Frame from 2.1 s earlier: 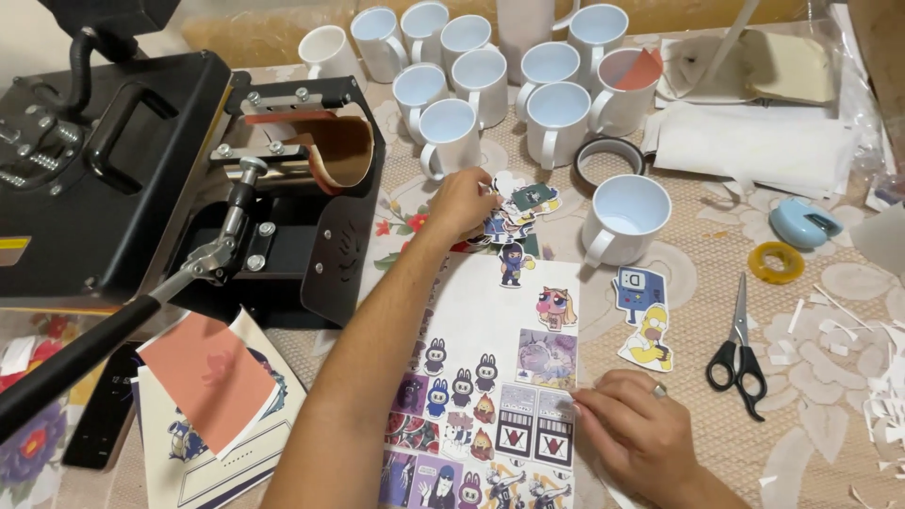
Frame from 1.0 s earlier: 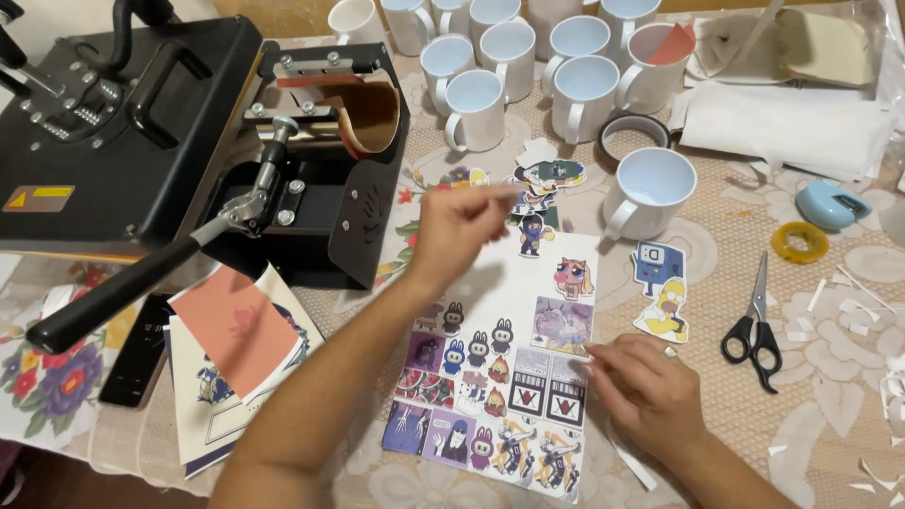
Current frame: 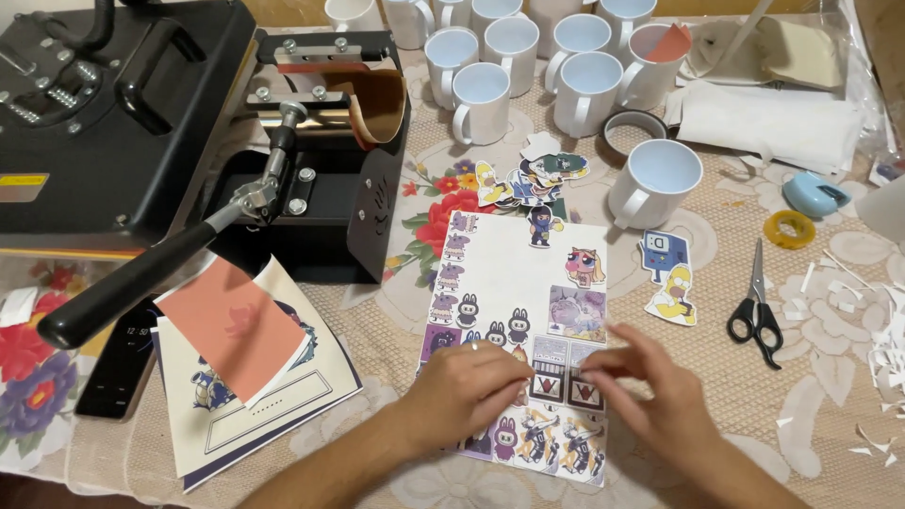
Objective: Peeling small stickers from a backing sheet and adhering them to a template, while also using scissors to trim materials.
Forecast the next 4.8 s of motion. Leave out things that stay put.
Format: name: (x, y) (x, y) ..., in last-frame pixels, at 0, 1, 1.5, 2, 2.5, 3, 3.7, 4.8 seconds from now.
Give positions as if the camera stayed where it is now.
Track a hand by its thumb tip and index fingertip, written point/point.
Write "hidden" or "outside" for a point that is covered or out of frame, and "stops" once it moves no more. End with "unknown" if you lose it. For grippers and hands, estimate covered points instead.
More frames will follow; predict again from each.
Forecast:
blue bunny sticker: (580, 372) (649, 326) (651, 309) stops
small brown-haired face sticker: hidden hidden hidden (529, 244) (492, 332) (511, 313) (538, 309) (571, 394)
blue robot sticker: hidden (545, 191) (532, 184) (527, 194) stops
left hand: (524, 383)/(535, 378) (518, 204)/(523, 201) (522, 200)/(511, 200) (512, 239)/(524, 253) (486, 342)/(492, 341) (497, 304)/(502, 309) (529, 302)/(543, 271) (536, 392)/(553, 387)
right hand: (590, 387)/(608, 326) (663, 338)/(684, 291) (658, 327)/(684, 286) (637, 348)/(650, 294) (494, 313)/(497, 275) (511, 320)/(490, 267) (556, 304)/(564, 254) (591, 427)/(591, 402)

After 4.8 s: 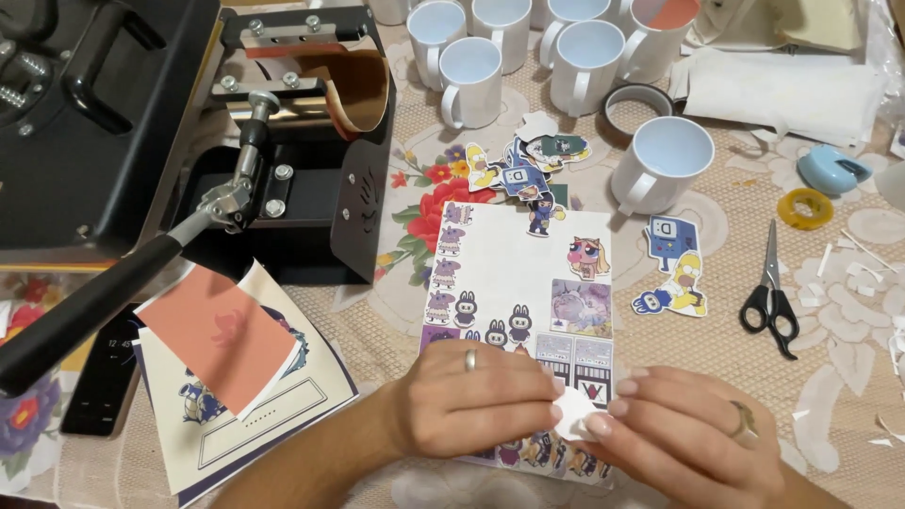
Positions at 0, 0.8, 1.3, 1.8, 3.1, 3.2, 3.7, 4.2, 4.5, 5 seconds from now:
small brown-haired face sticker: (574, 414) (573, 428) (577, 388) (542, 315) stops
left hand: (536, 421)/(554, 410) (555, 435)/(559, 430) (555, 388)/(561, 377) (543, 309)/(534, 311) (539, 319)/(536, 309) (540, 318)/(537, 307) (539, 315)/(537, 304) (544, 286)/(546, 286) (497, 302)/(521, 306) (513, 310)/(533, 314)
right hand: (596, 444)/(596, 419) (619, 440)/(588, 427) (580, 398)/(580, 382) (613, 289)/(591, 286) (571, 352)/(559, 336) (571, 350)/(555, 333) (568, 353)/(549, 331) (567, 353)/(546, 328) (566, 352)/(546, 327) (572, 347)/(557, 326)

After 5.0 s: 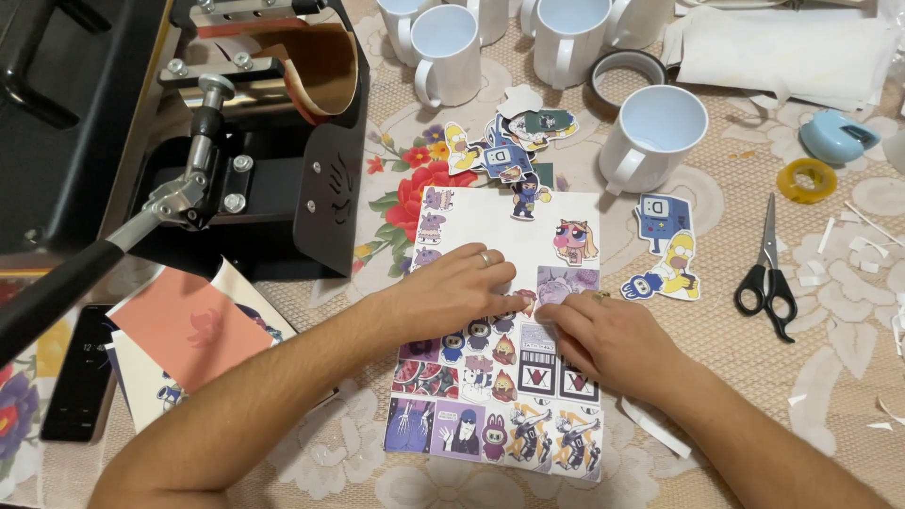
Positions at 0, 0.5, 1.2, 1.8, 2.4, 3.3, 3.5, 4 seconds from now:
black-handled scissors: (766, 273) (766, 273) (766, 273) (766, 273) (767, 271) (776, 274) (647, 421) (624, 433)
white tape strip: (656, 428) (656, 428) (639, 425) (575, 394) (576, 347) (598, 336) (585, 331) (589, 338)
left hand: (497, 298)/(518, 301) (521, 306)/(524, 305) (435, 312)/(467, 305) (556, 411)/(570, 361) (566, 372)/(578, 357) (575, 339)/(585, 321) (564, 339)/(562, 329) (573, 342)/(570, 334)
right hand: (559, 335)/(544, 313) (606, 282)/(594, 277) (629, 444)/(671, 417) (591, 374)/(583, 365) (759, 293)/(773, 259) (721, 304)/(750, 247) (614, 479)/(617, 411) (586, 457)/(595, 399)

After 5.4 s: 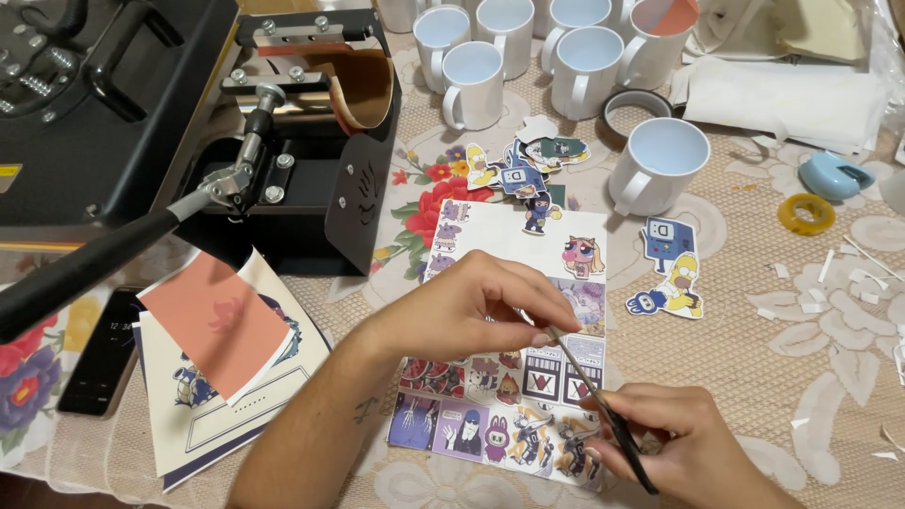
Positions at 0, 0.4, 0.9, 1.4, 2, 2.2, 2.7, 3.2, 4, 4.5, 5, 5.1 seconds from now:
black-handled scissors: (604, 409) (638, 404) (800, 324) (694, 323) stops
white tape strip: (549, 334) (553, 312) (626, 431) (602, 441) stops
small snippet of white tape: hidden hidden hidden (677, 313) (568, 359) (566, 356) (563, 361) (557, 355) (617, 294) (866, 173) (762, 273) (744, 290)
left hand: (550, 343)/(578, 328) (551, 321)/(575, 303) (648, 418)/(675, 402) (593, 379)/(596, 311) (546, 371)/(560, 355) (556, 371)/(559, 365) (548, 374)/(561, 373) (547, 374)/(553, 365) (546, 368)/(551, 369) (527, 332)/(543, 311) (504, 323)/(508, 316) (504, 348)/(505, 343)
right hand: (584, 449)/(578, 404) (611, 451)/(604, 402) (718, 315)/(772, 288) (678, 335)/(675, 315) (578, 352)/(579, 363) (574, 350)/(576, 365) (573, 353)/(572, 367) (571, 351)/(579, 341) (621, 362)/(625, 327) (759, 262)/(790, 206) unknown

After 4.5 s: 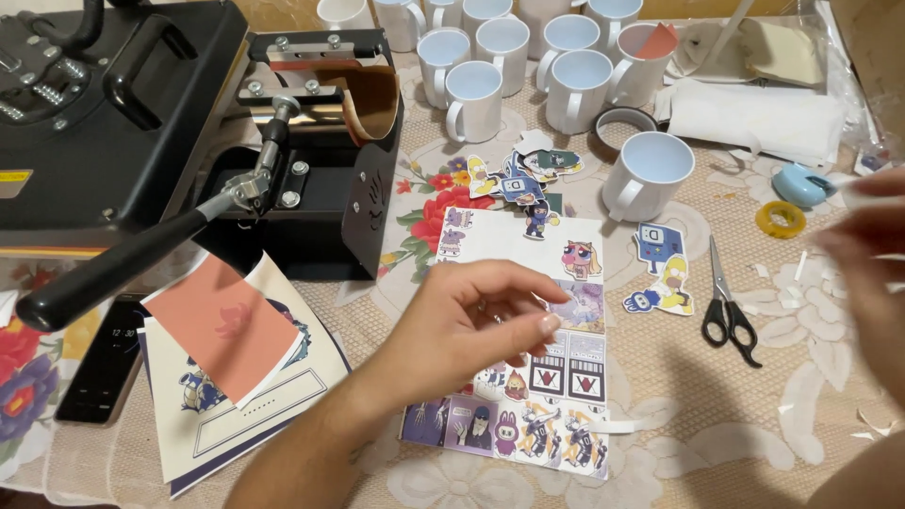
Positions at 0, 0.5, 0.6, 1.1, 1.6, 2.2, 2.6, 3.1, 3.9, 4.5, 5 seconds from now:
small snippet of white tape: (840, 181) (754, 271) (739, 287) (606, 371) (584, 380) (579, 362) (586, 351) (578, 349) (574, 329) (600, 344) (614, 317)
left hand: (551, 325)/(564, 306) (535, 314)/(538, 307) (540, 334)/(541, 330) (558, 409)/(563, 390) (571, 412)/(580, 394) (566, 406)/(577, 373) (567, 377)/(582, 364) (570, 360)/(525, 308) (558, 333)/(510, 284) (532, 308)/(526, 252) (452, 205)/(452, 193)

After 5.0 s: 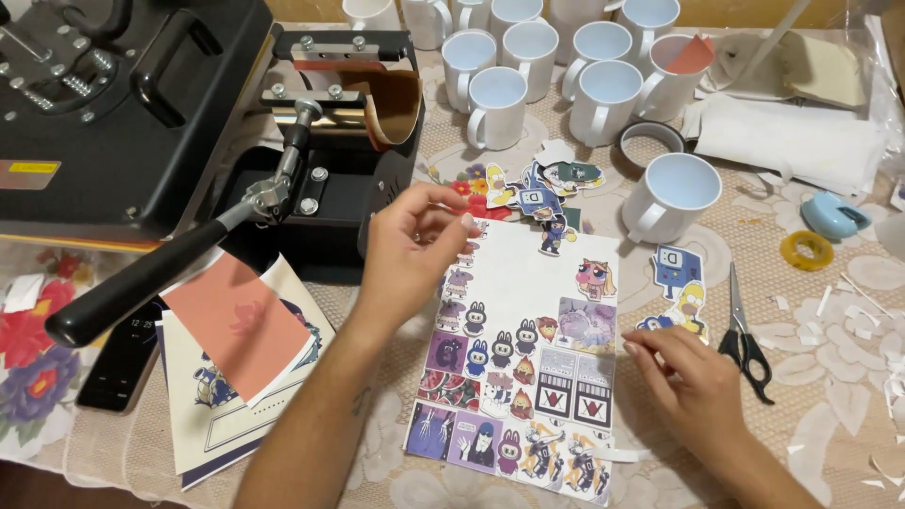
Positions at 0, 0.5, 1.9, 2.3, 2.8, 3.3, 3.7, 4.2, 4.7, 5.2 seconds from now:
small reddish face sticker: hidden hidden hidden (532, 190) (550, 279) (546, 453) (535, 445) (528, 396) (502, 317) (509, 314)
blue robot sticker: (539, 201) (557, 186) (539, 186) (544, 182) (521, 179) stops
left hand: (469, 223)/(469, 211) (561, 230)/(549, 217) (535, 205)/(531, 183) (528, 197)/(527, 188) (530, 292)/(553, 279) (520, 460)/(531, 452) (505, 450)/(519, 447) (513, 385)/(517, 387) (493, 327)/(500, 317) (486, 350)/(499, 345)
right hand: (635, 350)/(627, 339) (641, 350)/(633, 340) (633, 358)/(627, 347) (632, 358)/(626, 347) (619, 364)/(615, 347) (563, 487)/(562, 449) (547, 478)/(548, 447) (531, 423)/(538, 383) (512, 317)/(509, 305) (516, 313)/(511, 292)

